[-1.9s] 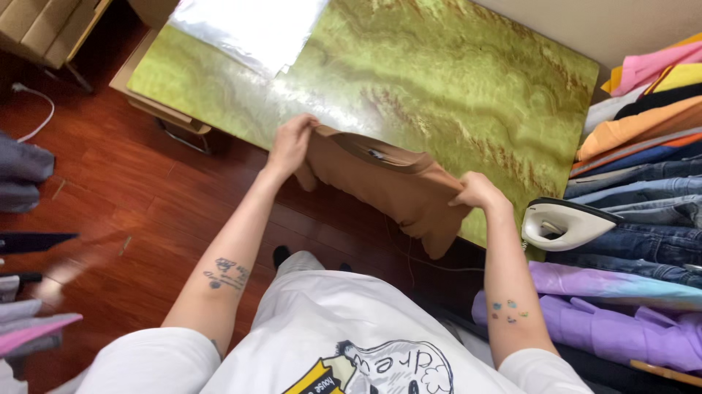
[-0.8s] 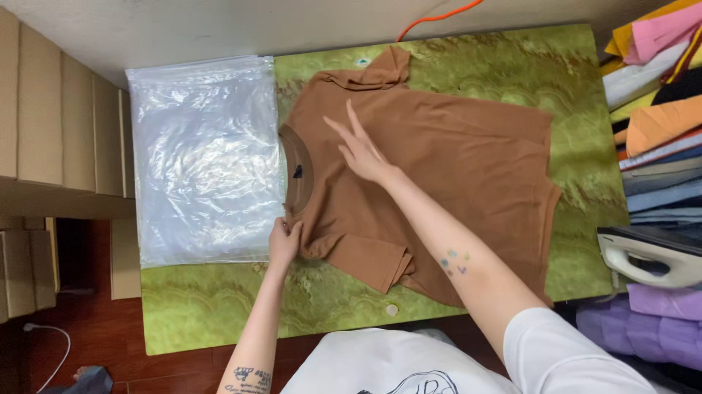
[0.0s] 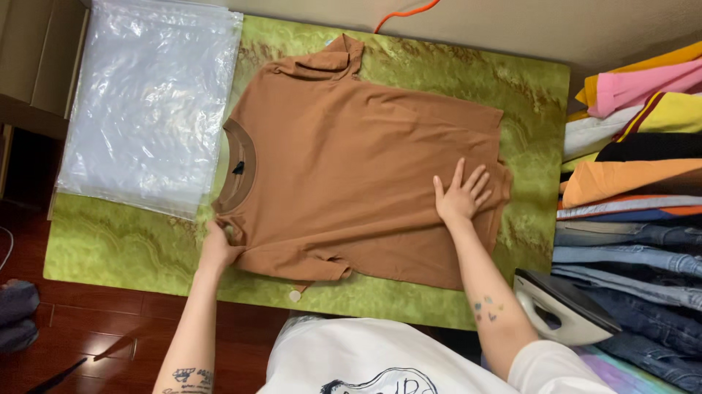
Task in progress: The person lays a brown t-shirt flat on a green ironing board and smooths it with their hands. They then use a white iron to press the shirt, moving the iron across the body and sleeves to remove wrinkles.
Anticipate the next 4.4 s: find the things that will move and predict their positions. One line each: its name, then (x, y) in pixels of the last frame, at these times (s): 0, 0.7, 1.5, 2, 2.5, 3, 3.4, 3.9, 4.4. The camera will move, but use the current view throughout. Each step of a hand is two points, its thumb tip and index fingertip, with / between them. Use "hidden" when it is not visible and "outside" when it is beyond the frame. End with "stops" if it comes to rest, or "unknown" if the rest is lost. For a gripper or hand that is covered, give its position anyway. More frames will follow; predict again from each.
brown t-shirt: (367, 181) (373, 184) (381, 155) (382, 164) (381, 172) (379, 189) (371, 194) (374, 189) (377, 182)
left hand: (249, 247)/(222, 228) (288, 77)/(276, 62) (315, 205)/(295, 178) (324, 272)/(313, 240) (293, 260)/(304, 253) (286, 298)/(300, 282) (270, 251)/(273, 239) (260, 218)/(243, 192) (336, 188)/(329, 164)
right hand: (435, 177)/(461, 160) (480, 117)/(487, 110) (437, 189)/(455, 169) (475, 238)/(498, 228) (501, 260)/(506, 248) (493, 294)/(500, 280) (378, 251)/(386, 231) (453, 248)/(475, 236) (345, 212)/(346, 187)

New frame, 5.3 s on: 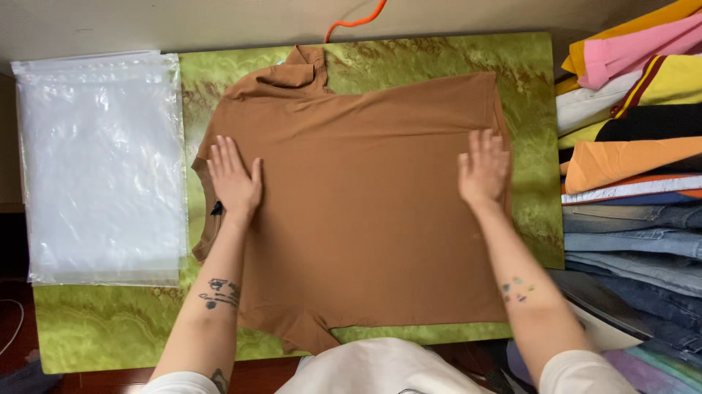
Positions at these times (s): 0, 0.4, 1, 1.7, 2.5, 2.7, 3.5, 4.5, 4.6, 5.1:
left hand: (259, 160)/(229, 138) (316, 157)/(311, 131) (333, 132)/(318, 101) (328, 157)/(312, 130) (327, 170)/(308, 141) (326, 169)/(307, 141) (295, 207)/(266, 184) (244, 134)/(215, 109) (252, 134)/(217, 115) (249, 244)/(222, 223)
right hand: (464, 154)/(474, 131) (321, 168)/(306, 144) (357, 140)/(349, 111) (376, 162)/(370, 137) (481, 154)/(492, 155) (488, 156)/(498, 156) (430, 189)/(456, 170) (487, 132)/(511, 113) (464, 130)/(493, 108) (467, 213)/(492, 193)

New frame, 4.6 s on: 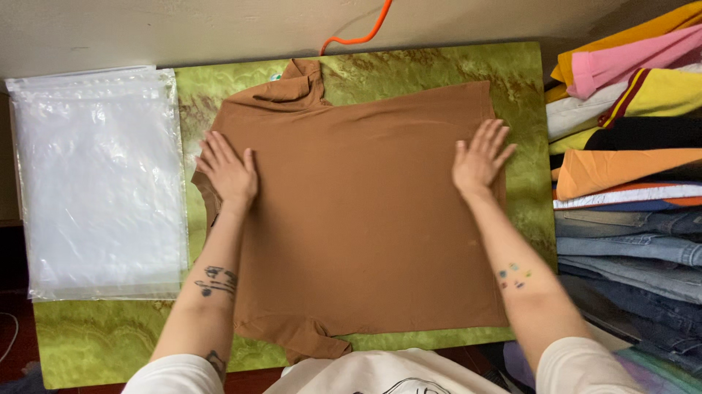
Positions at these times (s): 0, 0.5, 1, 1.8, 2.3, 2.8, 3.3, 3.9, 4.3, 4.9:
white iron: (603, 317) (603, 317) (603, 317) (603, 317) (583, 324) (494, 322) (361, 329) (388, 317) (464, 317) (433, 345)
left hand: (251, 150)/(216, 132) (251, 260)/(223, 239) (337, 280)/(326, 254) (396, 286)/(400, 261) (457, 290)/(464, 273) (405, 281)/(401, 257) (325, 281)/(322, 260) (333, 284)/(320, 259) (334, 284)/(321, 258) (341, 290)/(321, 266)
right hand: (460, 142)/(488, 121) (465, 223)/(488, 204) (402, 278)/(406, 253) (499, 327)/(525, 327) (558, 325)/(567, 329) (482, 301)/(482, 295) (353, 308)/(370, 275) (387, 296)/(392, 270) (469, 297)/(482, 273) (429, 317)/(442, 292)

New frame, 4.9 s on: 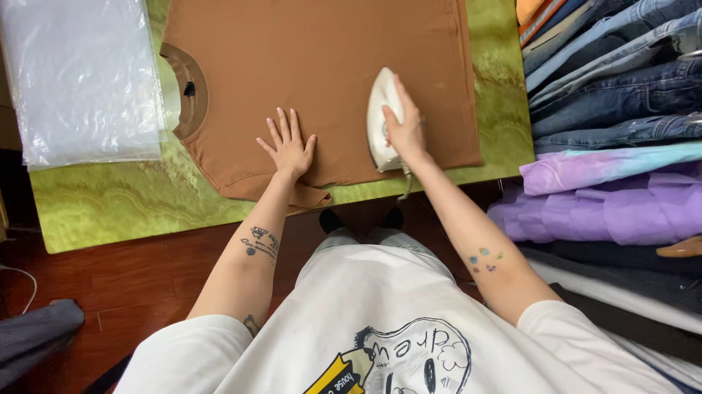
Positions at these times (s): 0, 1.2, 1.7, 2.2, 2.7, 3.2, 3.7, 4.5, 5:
white iron: (387, 120) (405, 130) (416, 126) (465, 116) (376, 138) (460, 125) (409, 135) (460, 134) (378, 141)
left hand: (314, 136)/(293, 111) (335, 148)/(318, 121) stops
right hand: (386, 106)/(395, 76) (402, 114)/(413, 80) (410, 114)/(419, 82) (466, 98)/(484, 73) (369, 125)/(372, 95) (465, 109)/(478, 83) (405, 119)/(425, 88) (467, 118)/(485, 95) (375, 129)/(386, 100)

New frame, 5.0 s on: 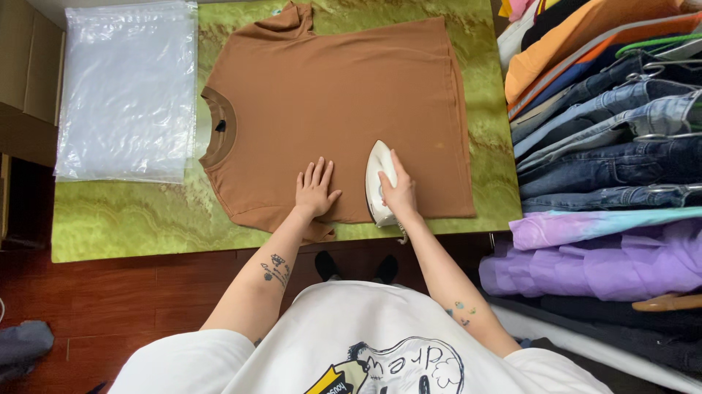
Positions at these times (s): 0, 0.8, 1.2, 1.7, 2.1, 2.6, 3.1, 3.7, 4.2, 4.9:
white iron: (383, 184) (382, 183) (418, 177) (357, 180) (407, 176) (419, 172) (311, 164) (301, 163) (221, 180) (208, 175)
left hand: (340, 192)/(331, 164) (330, 195)/(316, 166) (331, 195)/(317, 167) (330, 196)/(316, 168) (326, 192)/(315, 166) (327, 193)/(315, 166) (316, 166)/(313, 159) (312, 159)/(303, 165) (221, 176)/(222, 184) (216, 173)/(215, 179)
right hand: (381, 173)/(392, 150) (383, 171)/(393, 151) (420, 166)/(430, 143) (355, 168)/(365, 144) (410, 165)/(421, 144) (419, 155)/(438, 140) (326, 145)/(321, 139) (347, 173)/(357, 151) (348, 173)/(359, 151) (262, 181)/(269, 158)

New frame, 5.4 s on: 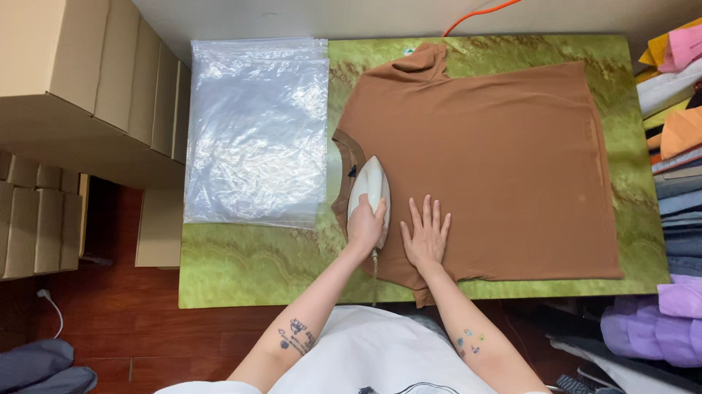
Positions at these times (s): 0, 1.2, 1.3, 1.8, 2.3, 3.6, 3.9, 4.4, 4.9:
white iron: (370, 202) (354, 150) (358, 162) (354, 165) (377, 196) (361, 216) (393, 222) (353, 150) (430, 219)
left hand: (381, 199)/(374, 208) (362, 139)/(351, 144) (364, 152)/(354, 157) (363, 156)/(355, 162) (393, 195)/(381, 199) (371, 214)/(365, 221) (406, 223)/(396, 228) (359, 136)/(353, 144) (446, 216)/(431, 215)
right hand: (402, 223)/(410, 200) (401, 224)/(410, 199) (401, 224)/(410, 199) (402, 224)/(410, 200) (417, 223)/(426, 200) (418, 237)/(427, 215) (424, 240)/(433, 218) (423, 240)/(433, 218) (462, 222)/(450, 214)

